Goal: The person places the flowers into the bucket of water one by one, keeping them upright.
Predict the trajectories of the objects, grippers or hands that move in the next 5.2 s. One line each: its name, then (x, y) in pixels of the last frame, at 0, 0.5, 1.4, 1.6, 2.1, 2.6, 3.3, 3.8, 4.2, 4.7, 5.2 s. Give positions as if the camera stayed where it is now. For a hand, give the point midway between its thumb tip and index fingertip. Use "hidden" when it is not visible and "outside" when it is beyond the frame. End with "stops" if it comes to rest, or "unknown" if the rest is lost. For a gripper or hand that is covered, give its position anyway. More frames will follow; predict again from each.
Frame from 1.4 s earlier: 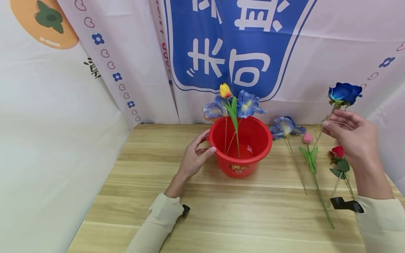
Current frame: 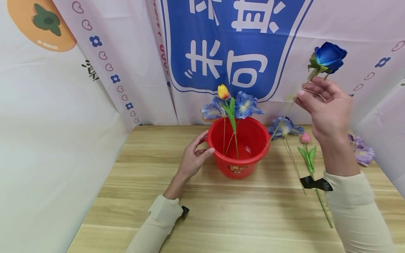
dark blue rose: (328, 58) (292, 78) (265, 96) (264, 105) (264, 111) stops
right hand: (296, 87) (271, 101) (255, 114) (254, 115) (265, 117) (285, 123) (293, 133) (288, 141) (286, 145) (287, 150) (286, 151)

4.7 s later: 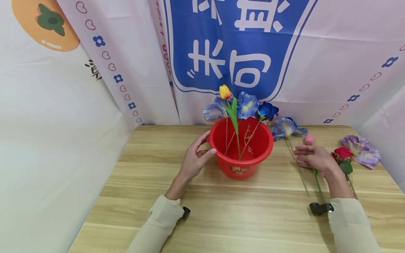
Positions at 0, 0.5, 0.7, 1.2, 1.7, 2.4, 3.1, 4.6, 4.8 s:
light blue iris: (287, 129) (289, 126) (294, 121) (302, 109) (310, 97) (312, 72) (289, 63) (264, 86) (262, 87)
right hand: (290, 151) (289, 152) (289, 149) (291, 142) (295, 133) (289, 114) (267, 104) (255, 120) (253, 121)

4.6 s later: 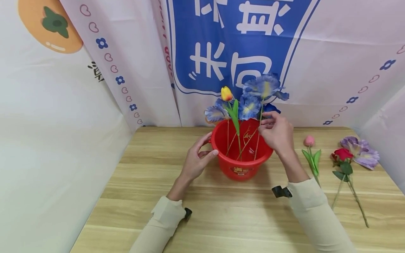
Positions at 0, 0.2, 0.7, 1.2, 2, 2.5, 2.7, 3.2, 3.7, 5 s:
pink tulip: (313, 164) (313, 164) (313, 164) (313, 164) (313, 164) (313, 164) (313, 164) (313, 164) (313, 163) (320, 141)
right hand: (256, 122) (255, 122) (254, 122) (262, 122) (298, 133) (312, 144) (315, 150) (315, 160) (313, 166) (316, 149)

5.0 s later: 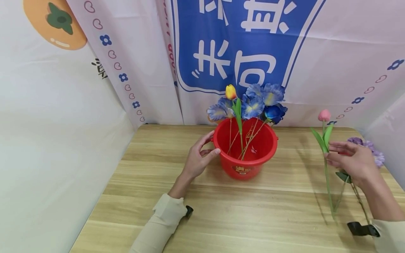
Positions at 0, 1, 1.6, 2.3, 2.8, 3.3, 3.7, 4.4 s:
pink tulip: (325, 142) (321, 99) (301, 79) (276, 76) (256, 90) (246, 104) (245, 110) (245, 116)
right hand: (319, 149) (312, 109) (293, 92) (269, 87) (251, 102) (242, 114) (240, 122) (250, 122)

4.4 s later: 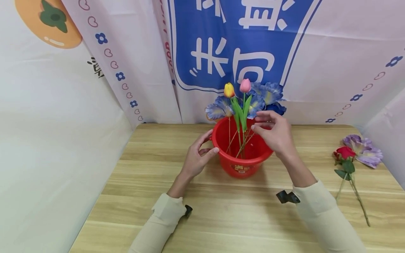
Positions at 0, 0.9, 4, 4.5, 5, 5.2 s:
red rose: (345, 153) hidden hidden hidden (348, 143) (347, 141)
right hand: (249, 121) (314, 133) unknown

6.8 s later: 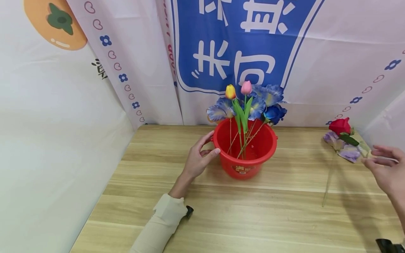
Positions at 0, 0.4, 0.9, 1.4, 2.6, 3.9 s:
red rose: (340, 127) (338, 111) (314, 91) (285, 78) (237, 85) (245, 93)
right hand: (362, 153) (350, 139) (320, 122) (295, 109) (245, 110) (241, 120)

